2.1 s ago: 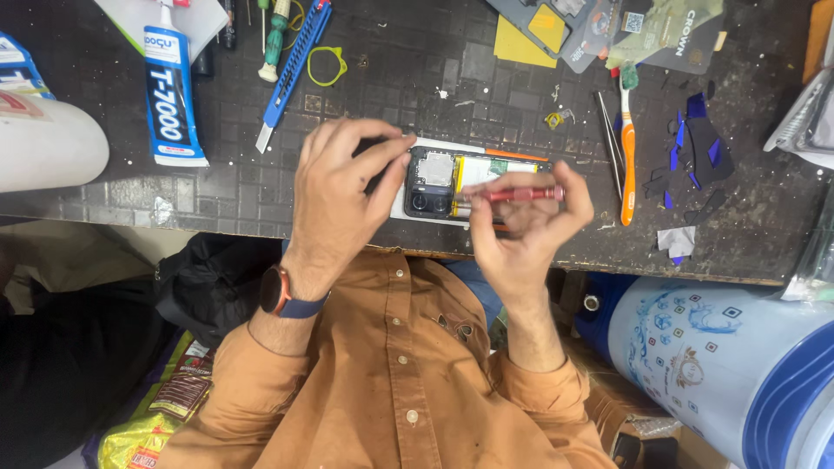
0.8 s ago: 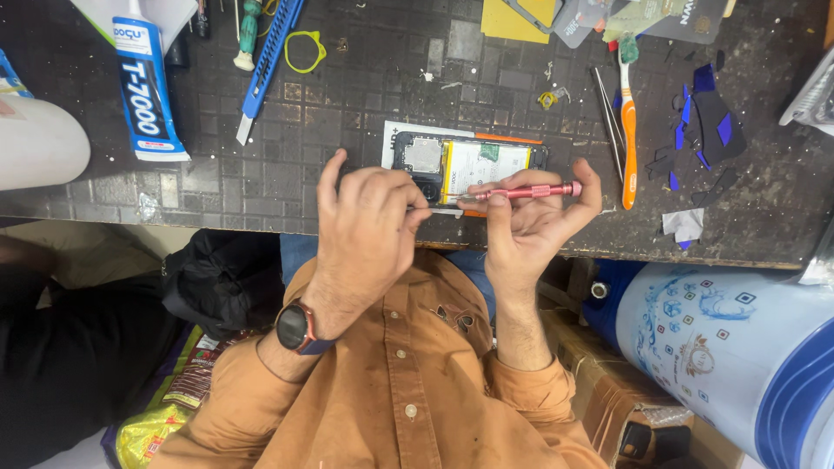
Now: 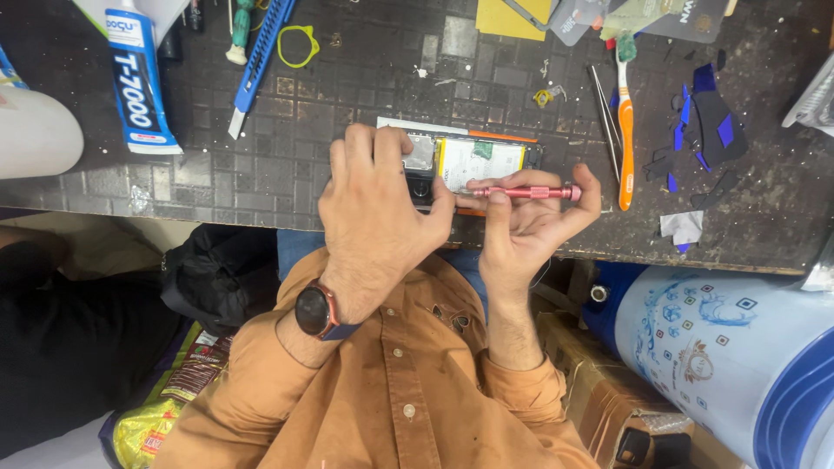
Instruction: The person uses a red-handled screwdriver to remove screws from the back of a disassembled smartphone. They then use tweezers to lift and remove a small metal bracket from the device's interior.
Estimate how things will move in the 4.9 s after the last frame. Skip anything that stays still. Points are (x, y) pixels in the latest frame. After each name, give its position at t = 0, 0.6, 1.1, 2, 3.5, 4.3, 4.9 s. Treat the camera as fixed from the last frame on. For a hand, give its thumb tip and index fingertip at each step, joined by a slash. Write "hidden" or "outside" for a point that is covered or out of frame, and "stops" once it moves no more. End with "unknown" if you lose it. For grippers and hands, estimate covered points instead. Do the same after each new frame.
red precision screwdriver: (524, 191) (541, 206) (540, 202) (479, 200) (439, 161) stops
left hand: (438, 184)/(405, 146) (432, 185)/(401, 145) (434, 181)/(410, 137) (418, 221)/(398, 107) (410, 215)/(404, 124) stops
right hand: (497, 192)/(576, 170) (517, 199)/(598, 190) (516, 195)/(600, 182) (457, 198)/(464, 191) (429, 165)/(449, 171) (422, 170)/(449, 171) (429, 166)/(451, 170)

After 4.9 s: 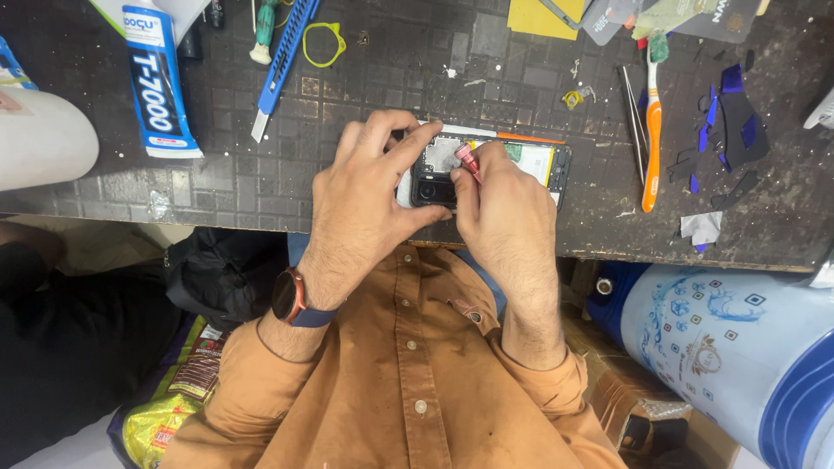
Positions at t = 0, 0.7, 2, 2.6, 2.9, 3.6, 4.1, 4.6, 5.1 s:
small black camera cover bracket: (435, 190) (435, 190) (442, 189) (442, 194) (437, 192) (413, 210) (400, 215) (351, 165) (382, 95)
left hand: (441, 220)/(441, 124) (440, 217)/(442, 131) (437, 216)/(435, 160) (436, 214)/(438, 166) (434, 213)/(435, 172) (414, 217)/(409, 202) (387, 212)/(376, 201) (356, 166)/(329, 161) (407, 12)/outside
right hand: (457, 169)/(479, 173) (458, 170)/(479, 174) (457, 173)/(478, 177) (456, 181)/(476, 180) (458, 184)/(476, 181) (432, 237)/(473, 186) (431, 238)/(469, 179) (431, 231)/(465, 177) (440, 217)/(465, 178)

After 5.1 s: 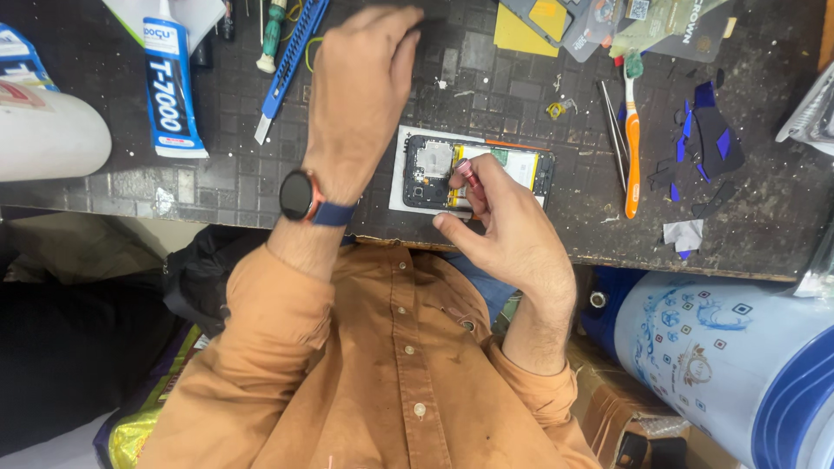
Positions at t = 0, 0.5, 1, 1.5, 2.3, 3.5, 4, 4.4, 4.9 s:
red precision screwdriver: (469, 176) (514, 162) (522, 216) (512, 216) (499, 220) (484, 218) (483, 217) (488, 217) (493, 216)
small black camera cover bracket: (389, 105) (424, 33) stops
left hand: (412, 31)/(415, 6) (396, 73)/(392, 16) (437, 228)/(427, 128) stops
right hand: (439, 220)/(463, 185) (509, 182)/(506, 157) (496, 213)/(578, 194) (485, 206)/(554, 188) (474, 214)/(529, 204) (457, 217)/(503, 217) (460, 213)/(503, 222) (461, 214)/(515, 217) (463, 225)/(521, 225)

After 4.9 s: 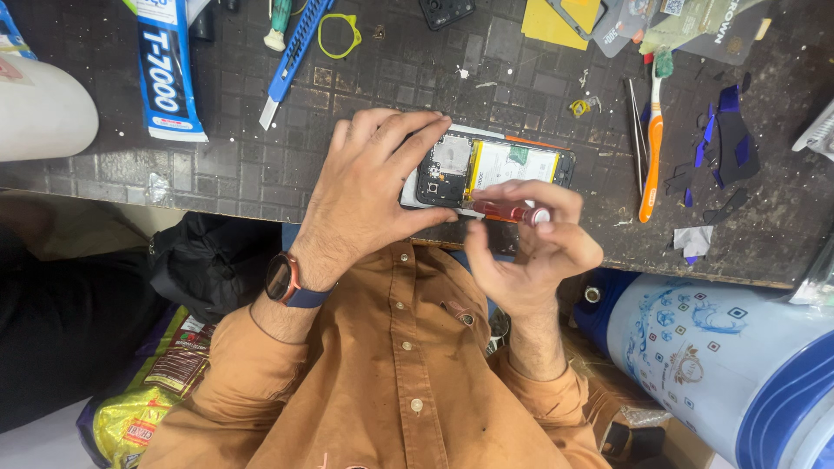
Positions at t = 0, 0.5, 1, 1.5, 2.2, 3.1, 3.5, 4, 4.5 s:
red precision screwdriver: (509, 211) (510, 219) (511, 218) (533, 203) (493, 203) (487, 205) (484, 206) (477, 203) (476, 205)
left hand: (449, 223)/(446, 120) (450, 223)/(448, 121) (448, 222)/(446, 121) (451, 215)/(455, 135) (443, 215)/(443, 136) (441, 215)/(441, 136) (436, 214)/(441, 136) stops
right hand: (475, 218)/(542, 224) (480, 212)/(547, 224) (476, 222)/(546, 231) (509, 204)/(591, 206) (471, 205)/(539, 196) (451, 227)/(454, 207) (451, 238)/(442, 207) (464, 241)/(442, 216) (448, 236)/(433, 201)

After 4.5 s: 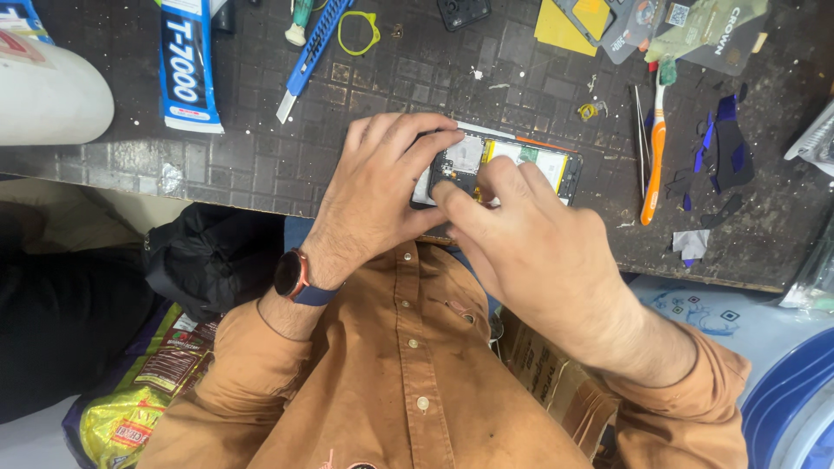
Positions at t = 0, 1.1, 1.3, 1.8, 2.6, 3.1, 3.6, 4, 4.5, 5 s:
red precision screwdriver: (493, 202) hidden hidden (507, 197) (544, 177) (579, 175) (534, 157) (535, 161) (584, 163) hidden
opened smartphone: (503, 169) (503, 172) (502, 170) (505, 172) (501, 172) (501, 172) (502, 169) (503, 171) (545, 177) (679, 186)
left hand: (452, 206)/(456, 134) (452, 213)/(455, 134) (461, 212)/(455, 132) (454, 213)/(456, 134) (451, 181)/(446, 170) (472, 81)/(469, 52) (462, 76)/(455, 60) (454, 72)/(438, 61) (445, 69)/(431, 62) (444, 71)/(428, 60)
right hand: (463, 232)/(451, 197) (464, 216)/(474, 196) (480, 236)/(462, 207) (475, 237)/(467, 200) (550, 179)/(574, 162) (576, 170)/(629, 150) (499, 224)/(533, 131) (503, 221)/(535, 136) (533, 241)/(566, 144) (732, 266)/(577, 164)

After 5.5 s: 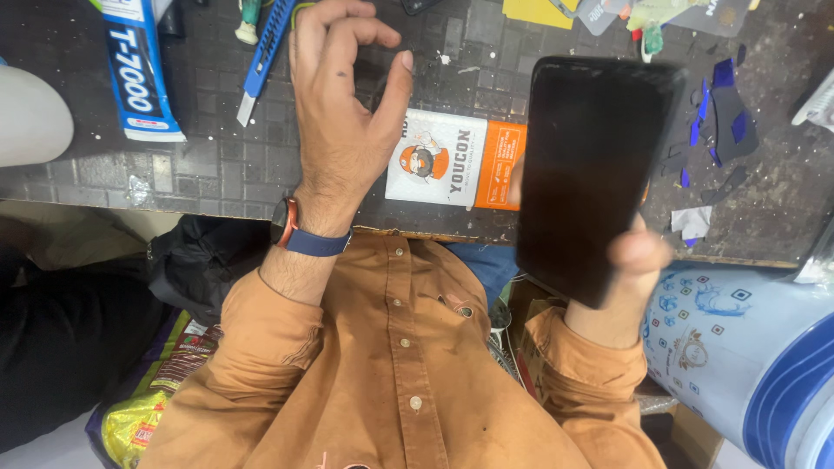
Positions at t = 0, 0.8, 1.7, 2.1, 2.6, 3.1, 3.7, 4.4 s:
red precision screwdriver: hidden (586, 171) (471, 165) (470, 170) (423, 192) (442, 199) (428, 183) (416, 184)
opened smartphone: (593, 173) (479, 165) (468, 161) (467, 162) (481, 166) (480, 163) (456, 153) (447, 150)
left hand: (405, 57)/(388, 53) (444, 144)/(410, 77) (435, 206)/(423, 108) (434, 209)/(422, 105) (424, 203)/(422, 110) (428, 204)/(422, 110) stops
right hand: (553, 279)/(518, 137) (569, 182)/(564, 162) (458, 164)/(506, 133) (460, 166)/(507, 133) (407, 192)/(433, 174) (425, 195)/(452, 193) (427, 198)/(434, 177) (431, 198)/(414, 169)

